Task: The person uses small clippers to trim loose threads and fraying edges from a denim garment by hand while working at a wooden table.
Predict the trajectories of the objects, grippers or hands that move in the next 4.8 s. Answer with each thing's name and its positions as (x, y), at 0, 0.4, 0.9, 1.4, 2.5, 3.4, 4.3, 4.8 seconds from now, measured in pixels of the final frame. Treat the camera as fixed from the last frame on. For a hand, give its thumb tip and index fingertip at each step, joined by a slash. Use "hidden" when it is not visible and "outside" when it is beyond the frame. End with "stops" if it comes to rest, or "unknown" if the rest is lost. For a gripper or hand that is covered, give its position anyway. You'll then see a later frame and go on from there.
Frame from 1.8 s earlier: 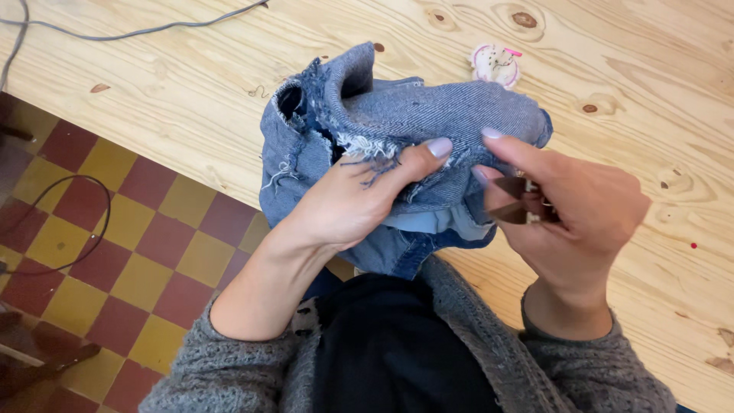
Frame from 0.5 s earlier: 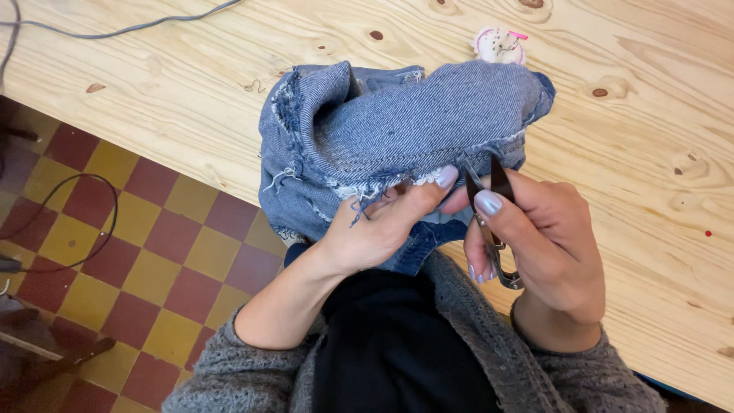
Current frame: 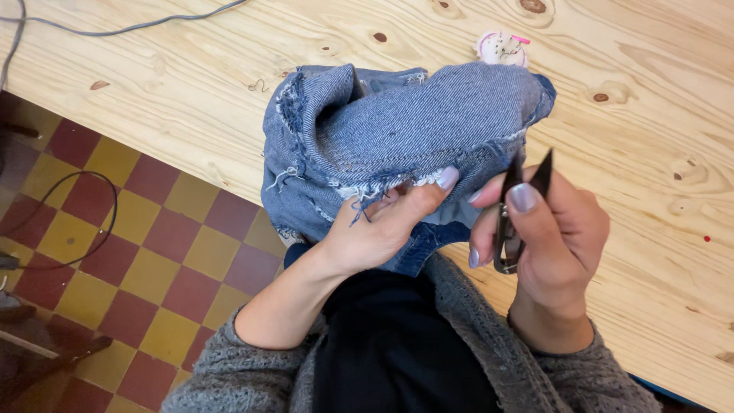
frayed blue denim garment: (396, 143) (395, 147) (393, 149) (393, 148) (390, 150) (389, 153) (395, 138) (406, 155)
small metal thread clippers: (516, 212) (499, 226) (499, 226) (501, 226) (485, 195) (562, 176) (557, 205) (581, 168)
left hand: (448, 178)/(458, 161) (448, 178)/(454, 182) (449, 176)/(454, 183) (448, 175)/(450, 183) (448, 184)/(454, 206) (458, 171)/(453, 184) (437, 132)/(435, 164) (452, 191)/(467, 208)
right hand: (518, 191)/(478, 201) (498, 202)/(455, 211) (498, 200)/(456, 206) (498, 202)/(456, 208) (483, 193)/(461, 196) (489, 179)/(514, 140) (541, 207)/(524, 204) (577, 168)/(554, 170)

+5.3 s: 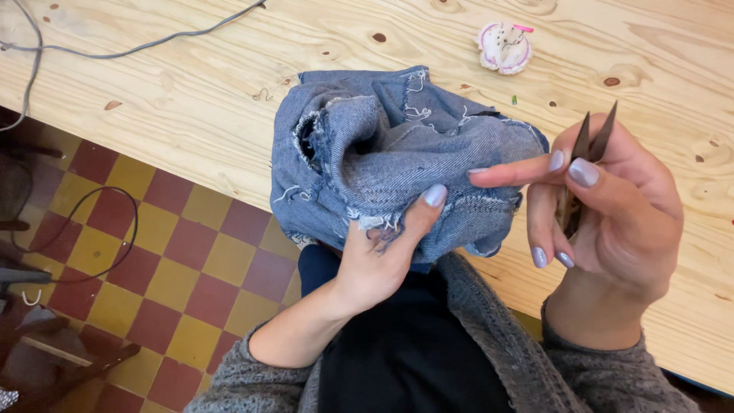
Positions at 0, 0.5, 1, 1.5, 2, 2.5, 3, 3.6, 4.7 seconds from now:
frayed blue denim garment: (401, 163) (388, 142) (395, 76) (372, 49) (373, 67) (366, 56) (361, 54) (358, 65) (355, 61)
small metal thread clippers: (583, 166) (571, 195) (486, 170) (523, 120) (513, 86) (432, 162) (430, 163) (418, 146) (422, 153)
left hand: (438, 192)/(447, 173) (428, 138)/(424, 120) (418, 56)/(429, 86) (415, 38)/(434, 61) (394, 113)/(387, 118) (390, 101)/(391, 114) (391, 101)/(391, 112) (387, 111)/(397, 117) (382, 109)/(392, 112)
right hand: (577, 169)/(559, 173) (518, 198)/(546, 186) (441, 171)/(463, 163) (462, 108)/(492, 88) (492, 76)/(468, 77) (421, 140)/(395, 134) (424, 140)/(396, 138) (413, 133)/(393, 127) (416, 134)/(393, 134)

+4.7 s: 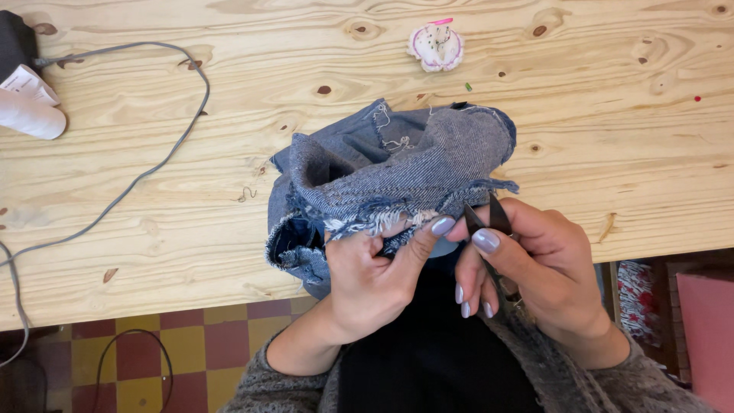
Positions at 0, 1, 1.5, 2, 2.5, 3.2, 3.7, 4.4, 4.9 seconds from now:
small metal thread clippers: (495, 247) (508, 229) (488, 239) (487, 239) (487, 235) (483, 238) (490, 244) (498, 235) (479, 249)
left hand: (435, 221)/(442, 216) (437, 217)/(426, 242) (431, 211)/(428, 232) (430, 214)/(434, 221) (434, 221)/(437, 226) (430, 221)/(434, 214) (430, 210)/(407, 241) (431, 214)/(416, 222) (432, 203)/(423, 202)
right hand: (482, 233)/(454, 235) (504, 223)/(477, 217) (481, 232)/(452, 231) (479, 232)/(452, 233) (484, 229)/(457, 223) (478, 230)/(450, 229) (485, 235)/(454, 232) (498, 220)/(470, 219) (474, 237)/(440, 229)

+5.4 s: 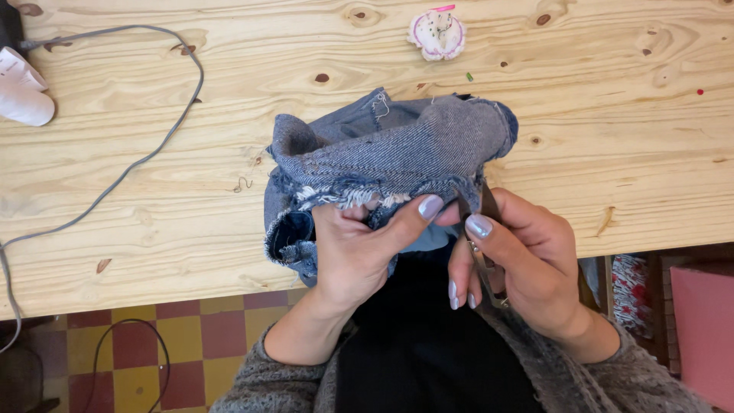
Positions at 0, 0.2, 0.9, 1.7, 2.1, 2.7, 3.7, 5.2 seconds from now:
frayed blue denim garment: (384, 172) (385, 172) (387, 173) (386, 176) (384, 173) (349, 160) (350, 181) (356, 184)
small metal thread clippers: (483, 239) (467, 232) (472, 241) (468, 230) (474, 218) (379, 196) (423, 232) (428, 233)
left hand: (432, 200)/(424, 192) (436, 199)/(439, 204) (429, 199)/(420, 200) (431, 204)/(436, 204) (437, 200)/(414, 186) (351, 177)/(349, 166) (356, 193)/(352, 177) (359, 201)/(359, 187)
right hand: (476, 223)/(440, 218) (469, 223)/(449, 219) (472, 225)/(441, 227) (469, 220)/(444, 215) (467, 214)/(449, 219) (359, 197)/(348, 197) (430, 202)/(391, 248) (441, 208)/(398, 245)

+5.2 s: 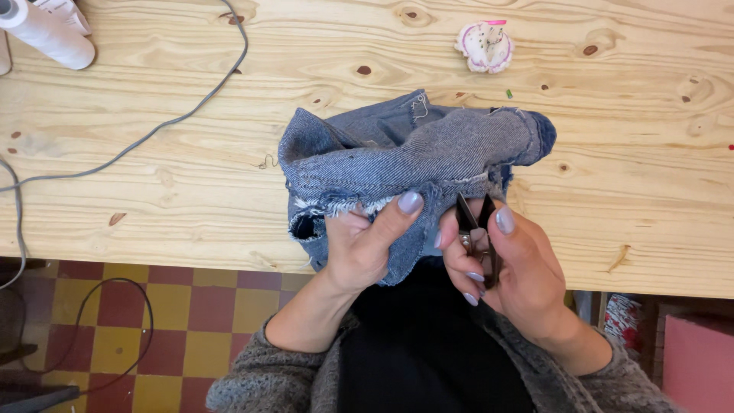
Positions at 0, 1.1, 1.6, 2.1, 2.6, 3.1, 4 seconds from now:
small metal thread clippers: (479, 235) (476, 235) (503, 238) (507, 236) (508, 242) (508, 245) (515, 242)
left hand: (411, 193)/(412, 179) (438, 201)/(434, 218) (428, 197)/(428, 183) (424, 199)/(421, 176) (424, 206)/(421, 187) (435, 214)/(438, 206) (428, 205)/(428, 189)
right hand: (501, 212)/(442, 243) (484, 215)/(459, 252) (517, 216)/(485, 259) (519, 213)/(494, 266) (518, 216)/(498, 272) (517, 224)/(482, 263) (531, 220)/(497, 266)

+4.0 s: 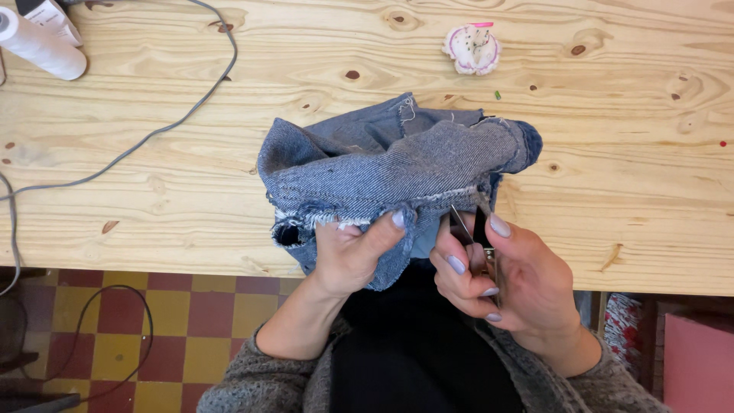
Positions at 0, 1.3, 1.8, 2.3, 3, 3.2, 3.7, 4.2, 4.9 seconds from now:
frayed blue denim garment: (396, 184) (391, 184) (372, 175) (403, 167) (403, 170) (405, 176) (396, 194) (389, 198) (389, 194)
small metal thread clippers: (478, 247) (465, 232) (446, 161) (570, 73) (579, 74) (566, 92) (611, 149) (490, 87) (480, 72)
left hand: (400, 211)/(400, 194) (405, 220)/(409, 197) (345, 143)/(349, 146) (311, 196)/(312, 196) (329, 216)/(316, 228) (369, 247)/(392, 226) (361, 238)/(370, 209) (354, 247)/(370, 242) (361, 250)/(374, 236)
right hand: (491, 225)/(464, 270) (469, 222)/(461, 259) (469, 144)/(474, 153) (520, 87)/(517, 72) (541, 89)/(535, 65) (528, 113)/(523, 93) (514, 160)/(550, 124) (429, 117)/(440, 116) (429, 101)/(437, 101)

